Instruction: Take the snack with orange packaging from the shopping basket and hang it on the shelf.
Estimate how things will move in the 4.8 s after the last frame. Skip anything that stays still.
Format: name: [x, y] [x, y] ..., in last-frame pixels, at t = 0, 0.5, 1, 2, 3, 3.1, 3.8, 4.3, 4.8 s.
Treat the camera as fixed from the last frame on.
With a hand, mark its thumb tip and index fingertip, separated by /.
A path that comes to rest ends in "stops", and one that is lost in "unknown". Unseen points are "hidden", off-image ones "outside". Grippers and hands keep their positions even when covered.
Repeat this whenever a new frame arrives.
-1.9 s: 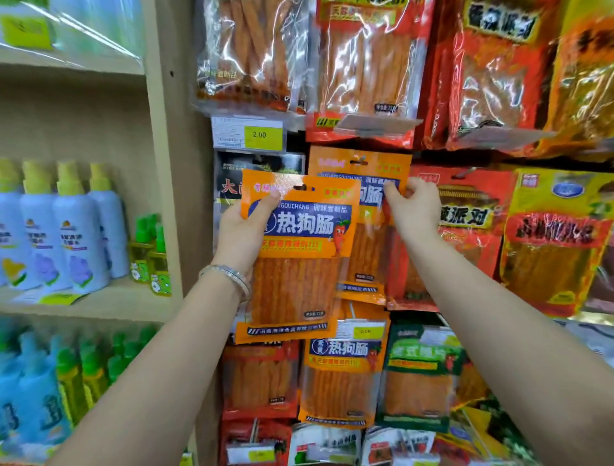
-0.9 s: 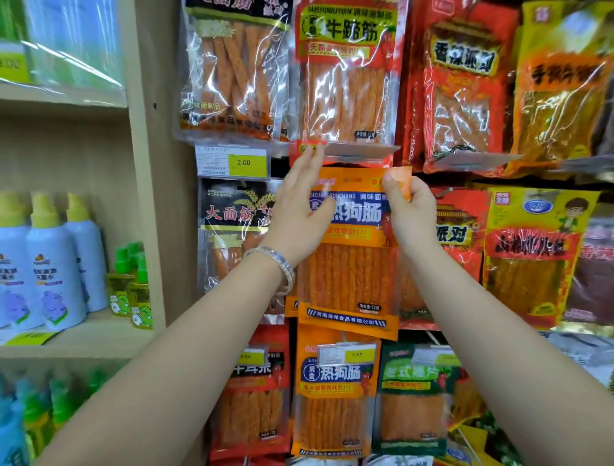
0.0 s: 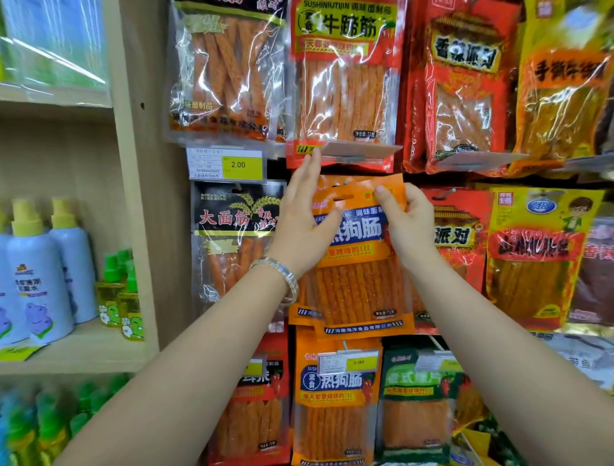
orange snack packet: [361, 257] [346, 252] [339, 251] [334, 243] hidden hidden hidden hidden hidden
left hand: [337, 204]/[315, 146] [335, 210]/[316, 149] [335, 238]/[320, 181] [333, 310]/[334, 277] outside outside outside outside outside
right hand: [379, 186]/[376, 199] [377, 181]/[380, 199] [367, 202]/[388, 188] [356, 284]/[357, 262] outside outside outside outside outside

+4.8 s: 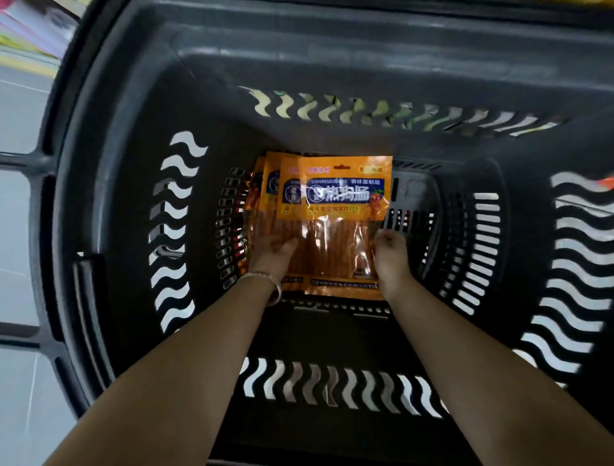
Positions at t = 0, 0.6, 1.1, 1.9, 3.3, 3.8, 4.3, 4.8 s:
orange snack packet: [343, 227] [257, 217] [263, 223] [362, 314] hidden hidden hidden hidden
orange snack packet: [293, 221] [319, 225] [357, 231] outside hidden hidden hidden hidden
left hand: [299, 238]/[289, 239] [254, 231]/[238, 228] [260, 238]/[244, 236] [337, 342]/[331, 320] unknown
right hand: [379, 233]/[370, 233] [322, 227]/[345, 227] [348, 238]/[383, 238] outside unknown

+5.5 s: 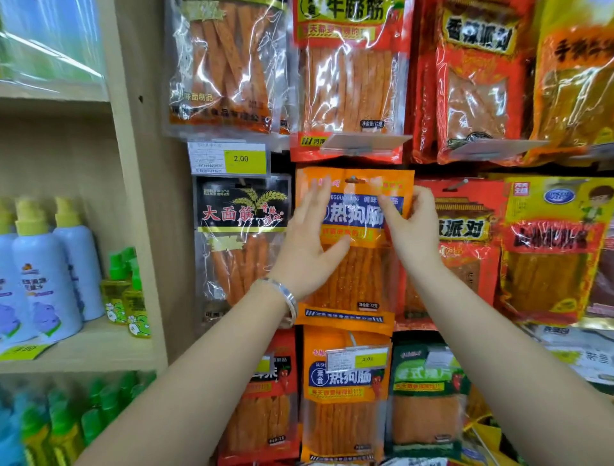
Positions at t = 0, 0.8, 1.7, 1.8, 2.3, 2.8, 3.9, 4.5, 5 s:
orange snack packet: [351, 250] [342, 239] [330, 289] stops
left hand: [350, 233]/[329, 172] [323, 291]/[336, 242] outside outside outside outside outside outside outside
right hand: [381, 195]/[394, 194] [377, 287]/[375, 235] outside outside outside outside outside outside outside

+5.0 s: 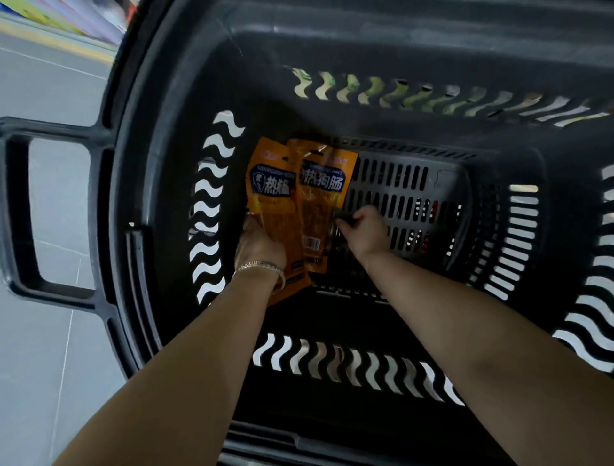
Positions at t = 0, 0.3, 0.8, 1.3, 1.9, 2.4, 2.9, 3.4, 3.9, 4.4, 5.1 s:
orange snack packet: [278, 219] [277, 216] [280, 217] [305, 214] outside hidden hidden hidden hidden hidden hidden
orange snack packet: [321, 204] [322, 204] [365, 211] [382, 206] outside hidden hidden hidden hidden hidden hidden
left hand: [267, 235]/[250, 215] [267, 234]/[251, 213] [269, 232]/[254, 211] [292, 236]/[282, 222] [579, 416]/[592, 409] unknown
right hand: [337, 218]/[353, 218] [315, 216]/[351, 207] [365, 222]/[382, 228] [403, 223]/[412, 230] outside unknown

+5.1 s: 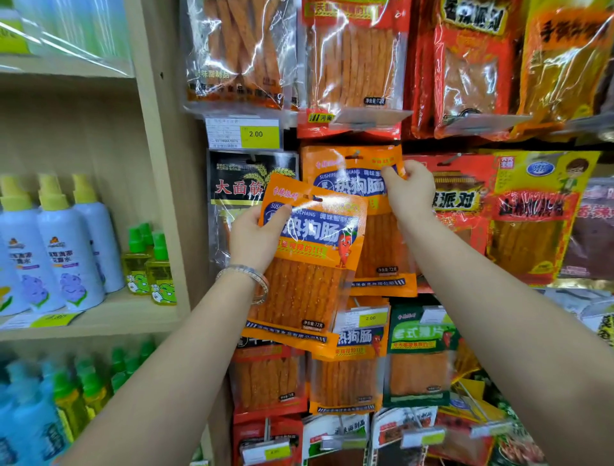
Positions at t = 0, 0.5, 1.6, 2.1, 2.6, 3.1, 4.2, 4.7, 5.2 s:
orange snack packet: [307, 264] [326, 247] [353, 220] [352, 216] [352, 221] stops
red snack packet: [453, 223] [453, 223] [453, 223] [453, 223] [453, 223] [453, 223] [453, 226] [445, 224] [438, 225]
left hand: [288, 202]/[286, 218] [305, 187]/[307, 192] [335, 231]/[301, 182] [333, 248]/[304, 214] [343, 266]/[338, 217] [420, 256]/[414, 216] [406, 247]/[383, 229] [411, 235]/[391, 218] [397, 218]/[385, 208]
right hand: [385, 167]/[402, 182] [363, 173]/[370, 178] [381, 200]/[406, 175] [367, 240]/[388, 202] [380, 248]/[398, 210] [471, 228]/[494, 207] [474, 217]/[473, 197] [470, 216]/[482, 196] [479, 199]/[478, 192]

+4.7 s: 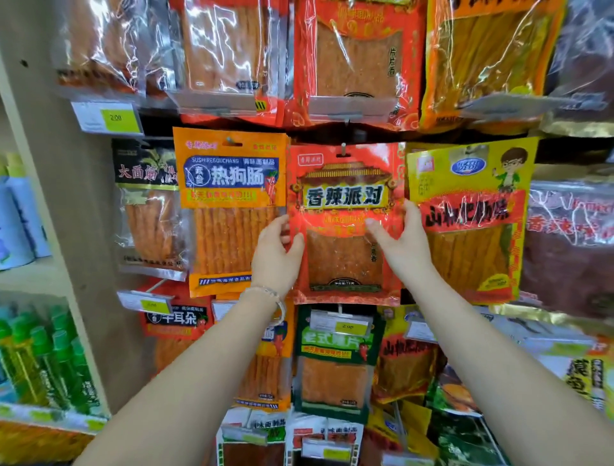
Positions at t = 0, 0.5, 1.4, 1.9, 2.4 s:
left hand: [300, 231]/[288, 212] [289, 212]/[283, 201] [343, 245]/[342, 229] [413, 231]/[403, 200] [416, 221]/[407, 186]
right hand: [368, 215]/[401, 195] [386, 197]/[399, 190] [388, 261]/[390, 244] [497, 215]/[519, 200] [492, 206]/[485, 208]

